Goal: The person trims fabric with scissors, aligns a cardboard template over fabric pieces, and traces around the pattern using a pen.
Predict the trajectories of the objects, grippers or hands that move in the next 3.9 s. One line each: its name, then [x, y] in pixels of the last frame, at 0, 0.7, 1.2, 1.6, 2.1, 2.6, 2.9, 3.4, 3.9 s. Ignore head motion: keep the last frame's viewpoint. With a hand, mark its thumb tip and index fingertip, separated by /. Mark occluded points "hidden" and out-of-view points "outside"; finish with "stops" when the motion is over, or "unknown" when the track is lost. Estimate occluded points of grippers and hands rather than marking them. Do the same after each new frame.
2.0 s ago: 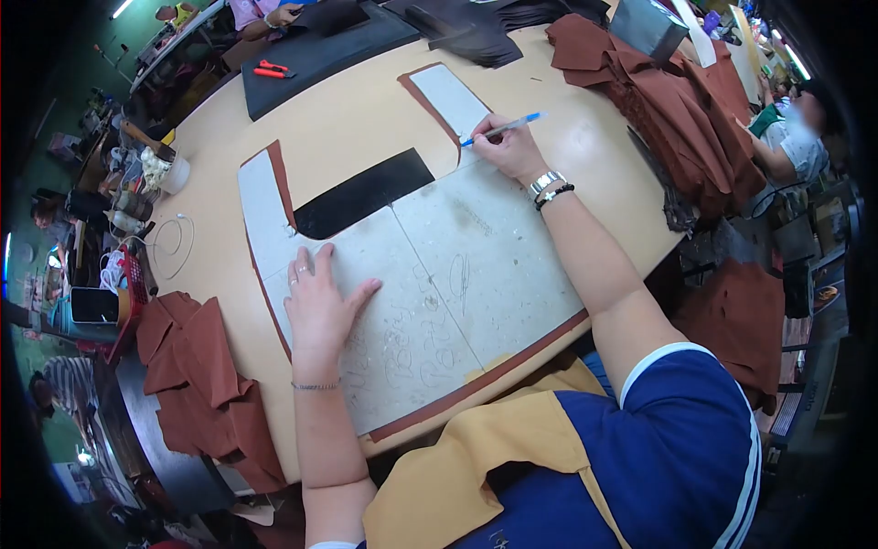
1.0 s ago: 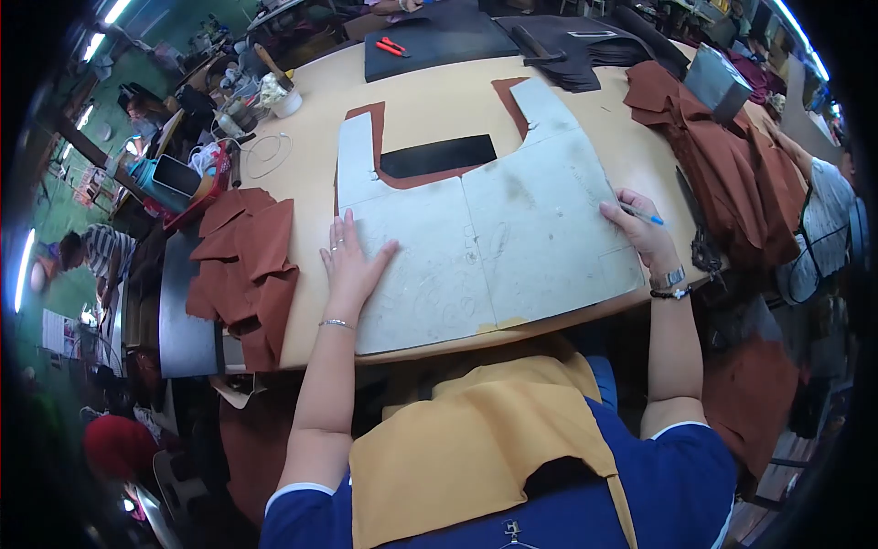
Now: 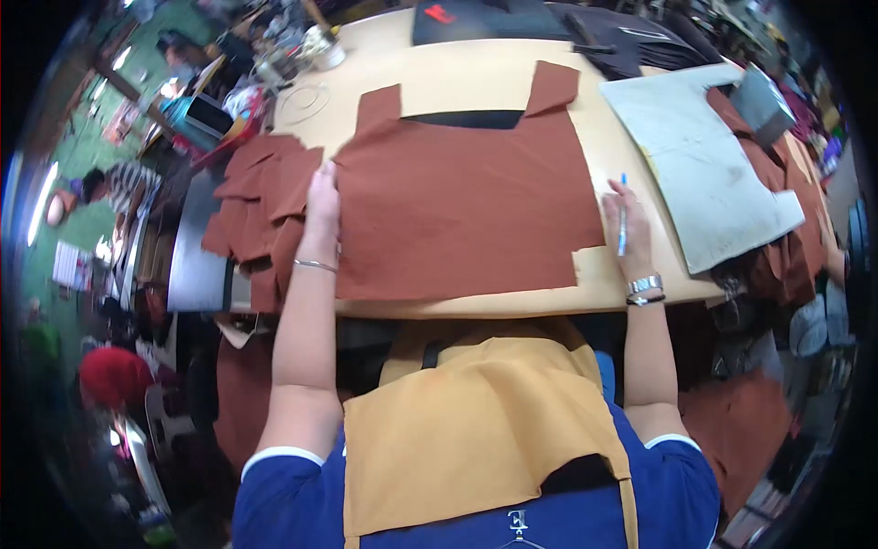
blue ballpoint pen: [623, 215] [625, 216] [627, 216] [625, 215] [617, 223] [590, 230] [633, 249] [601, 254] [601, 255]
rust-brown fabric panel: [460, 206] [225, 389] [252, 389] stops
rust-brown fabric panel: [268, 206] [268, 206] [268, 206] [302, 191] [440, 206] [448, 203] [487, 216] stops
rust-brown fabric panel: hidden hidden hidden hidden [315, 179] [327, 179] [327, 179] [304, 212] [275, 223]
left hand: [325, 161]/[337, 160] [196, 458]/[199, 452] [260, 332]/[235, 322] [332, 187]/[329, 193] [432, 266]/[408, 219] [359, 259]/[326, 220] [356, 248]/[339, 215] [235, 207]/[237, 199] [239, 208]/[218, 189]

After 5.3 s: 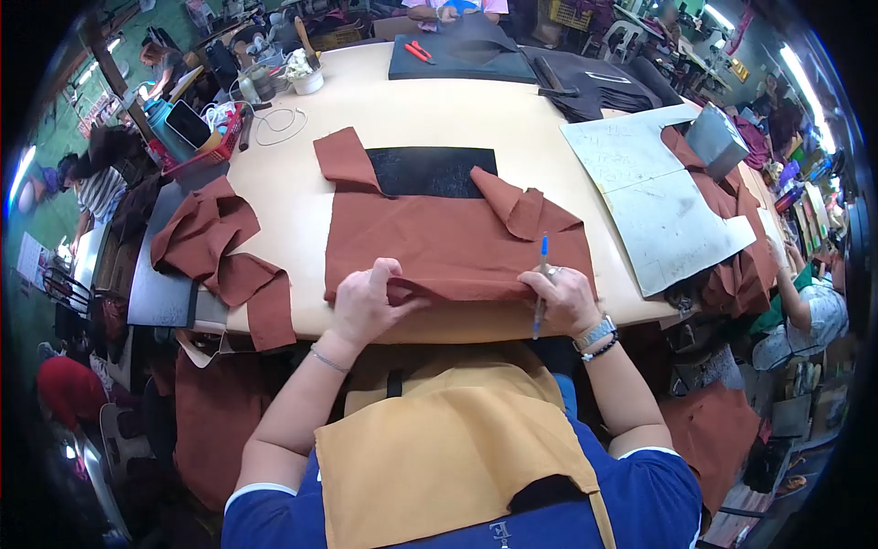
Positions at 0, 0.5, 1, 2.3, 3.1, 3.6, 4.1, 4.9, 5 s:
blue ballpoint pen: [540, 287] [663, 222] [618, 14] hidden [768, 121] [697, 164] [607, 251] [604, 242] [610, 242]
pale cardboard template: [648, 195] [648, 195] [648, 195] [648, 195] [657, 115] [495, 163] [468, 244] [476, 237] [475, 237]
rust-brown fabric panel: [453, 247] [470, 246] [479, 24] [478, 313] stops
left hand: [410, 290]/[395, 275] [314, 193]/[318, 184] outside [384, 308]/[378, 296] [397, 223]/[402, 210] [363, 192]/[365, 182] [357, 243]/[344, 225] [361, 238]/[346, 219] [359, 237]/[346, 218]
right hand: [539, 289]/[530, 277] [620, 211]/[621, 202] outside [687, 274]/[704, 283] [729, 74]/[723, 56] [653, 136]/[647, 112] [583, 249]/[594, 234] [584, 242]/[592, 230] [593, 235]/[596, 228]

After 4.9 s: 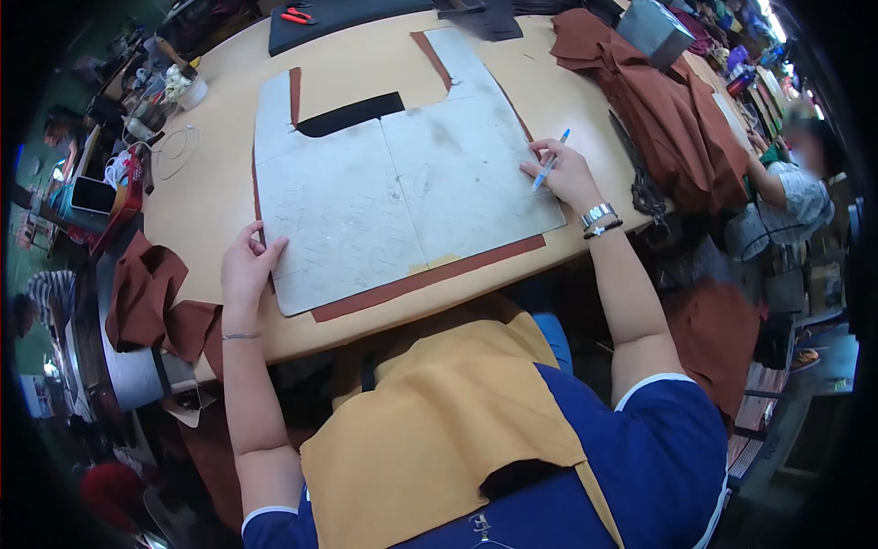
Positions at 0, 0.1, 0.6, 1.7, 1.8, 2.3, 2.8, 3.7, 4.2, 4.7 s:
blue ballpoint pen: [550, 161] [557, 159] [562, 164] [598, 142] [589, 133] [496, 118] [415, 106] [356, 98] [322, 109] [336, 100]
left hand: [281, 241]/[261, 226] [278, 240]/[260, 225] [274, 242]/[260, 224] [281, 207]/[269, 190] [306, 184]/[294, 162] [368, 162]/[358, 124] [367, 162]/[359, 128] [343, 187]/[313, 151] stops
right hand: [526, 166]/[533, 150] [535, 157]/[537, 147] [535, 164]/[541, 145] [589, 117]/[566, 121] [581, 109]/[555, 114] [480, 99]/[464, 109] [390, 113]/[393, 113] [331, 111]/[334, 112] [302, 126]/[305, 126] [318, 111]/[321, 112]

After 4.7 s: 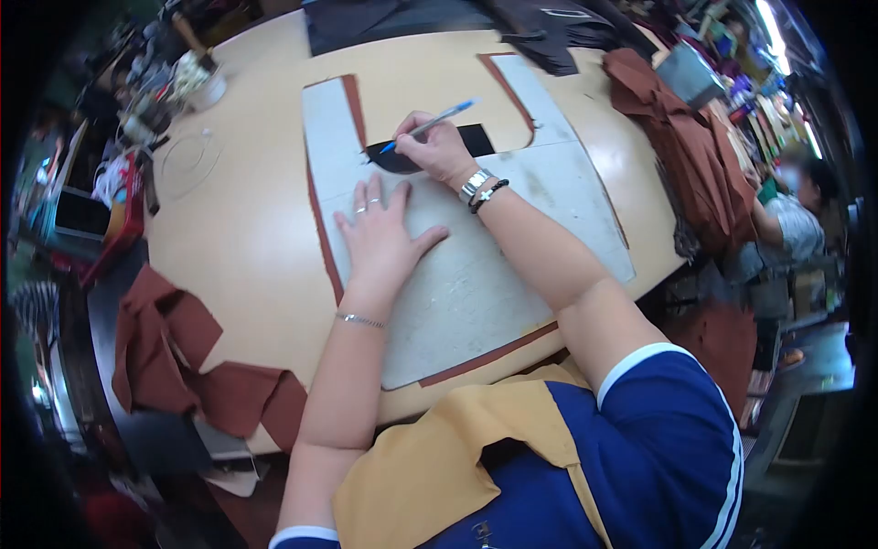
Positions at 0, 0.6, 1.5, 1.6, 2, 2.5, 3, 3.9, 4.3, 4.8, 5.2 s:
blue ballpoint pen: [427, 126] [576, 127] [585, 122] [561, 116] [417, 127] [410, 136] [558, 173] [625, 212] [612, 158] [569, 130] [621, 206]
pale cardboard template: [473, 268] [473, 268] [488, 245] [485, 244] [490, 257] [487, 260] [499, 253] [500, 253] [501, 259] stops
right hand: [405, 137]/[405, 137] [551, 123]/[550, 126] [557, 111]/[554, 110] [534, 107]/[530, 105] [389, 142]/[390, 142] [382, 154]/[384, 151] [537, 153]/[528, 153] [611, 199]/[609, 186] [597, 147]/[585, 141] [554, 130]/[551, 130] [605, 195]/[608, 185]

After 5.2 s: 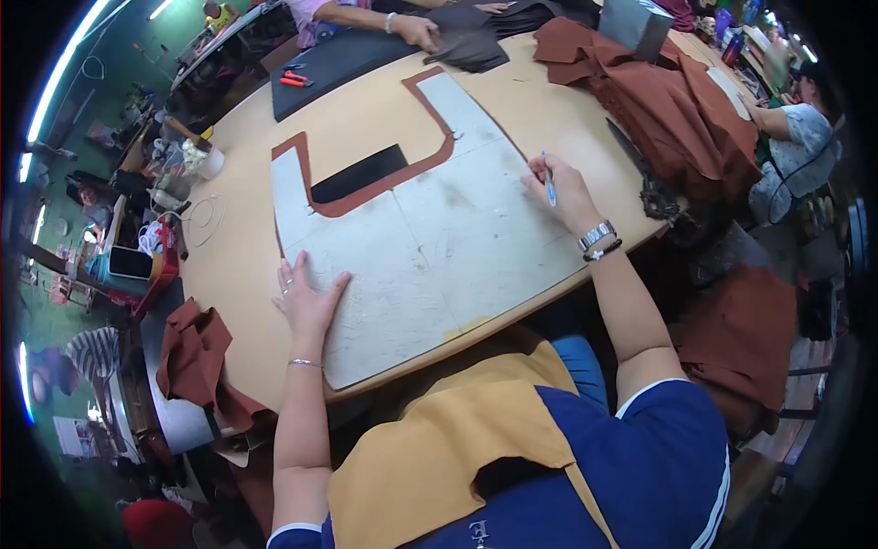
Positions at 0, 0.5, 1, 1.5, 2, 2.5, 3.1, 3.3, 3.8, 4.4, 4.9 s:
blue ballpoint pen: [549, 180] [583, 151] [720, 151] [510, 194] [510, 197] [512, 197] [518, 200] [499, 266] [449, 305] [452, 285] [455, 149]
pale cardboard template: [425, 261] [445, 236] [606, 95] [592, 103] stops
rust-brown fabric panel: [390, 181] [390, 181] [410, 240] [304, 291] [244, 518] [246, 475] stops
rust-brown fabric panel: [196, 360] [196, 360] [196, 360] [196, 360] [196, 360] [196, 360] [310, 271] [368, 256] [374, 294] [374, 327] [356, 224]
left hand: [348, 277]/[301, 256] [338, 271]/[284, 255] [308, 267]/[277, 266] [189, 310]/[201, 308] outside [244, 468]/[224, 471] [374, 314]/[374, 306] [396, 346]/[396, 338] [320, 381]/[312, 372] [265, 388]/[270, 381] [207, 208]/[210, 206]
right hand: [523, 174]/[531, 162] [540, 154]/[553, 139] [700, 117]/[720, 114] [487, 196]/[488, 173] [485, 203]/[486, 178] [489, 201]/[489, 177] [498, 195]/[493, 179] [478, 282]/[462, 250] [429, 324]/[422, 324] [431, 310]/[432, 305] [431, 176]/[436, 155]

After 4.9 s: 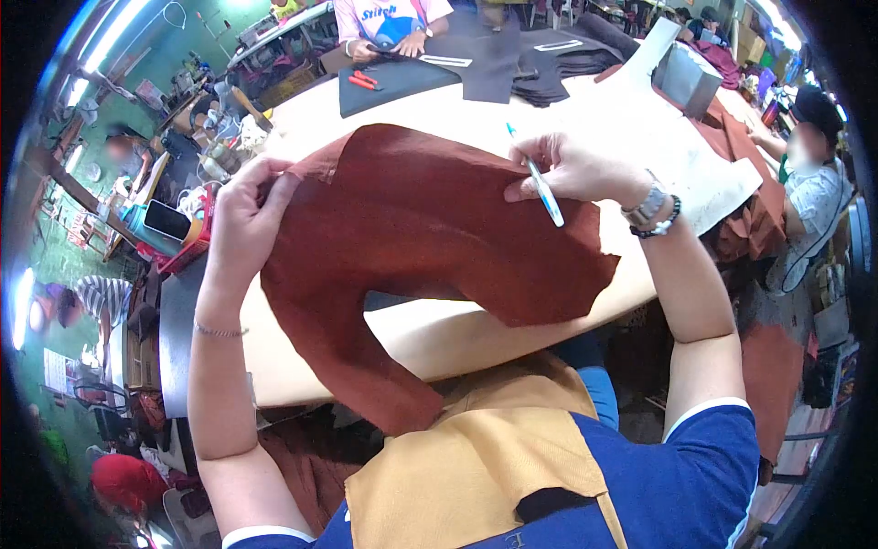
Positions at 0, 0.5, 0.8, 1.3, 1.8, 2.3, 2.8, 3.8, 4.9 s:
blue ballpoint pen: [535, 174] [600, 210] [525, 3] [567, 132] [580, 278] [519, 356] [453, 311] outside [585, 270]
rust-brown fabric panel: [425, 226] [443, 261] [403, 86] [428, 129] [451, 247] [440, 292] [495, 289] [432, 63] [450, 241]
left hand: [290, 177]/[292, 177] [295, 220]/[294, 226] [269, 63]/[268, 66] [321, 193]/[321, 186] [366, 316]/[363, 311] [335, 321]/[330, 306] [433, 335]/[439, 319] [298, 58]/[297, 61] [367, 326]/[374, 315]
right hand: [511, 195]/[517, 176] [574, 227]/[574, 217] [516, 8]/[508, 5] [554, 133]/[546, 125] [569, 280]/[567, 275] [507, 379]/[510, 367] [452, 323]/[436, 318] outside [578, 270]/[571, 264]

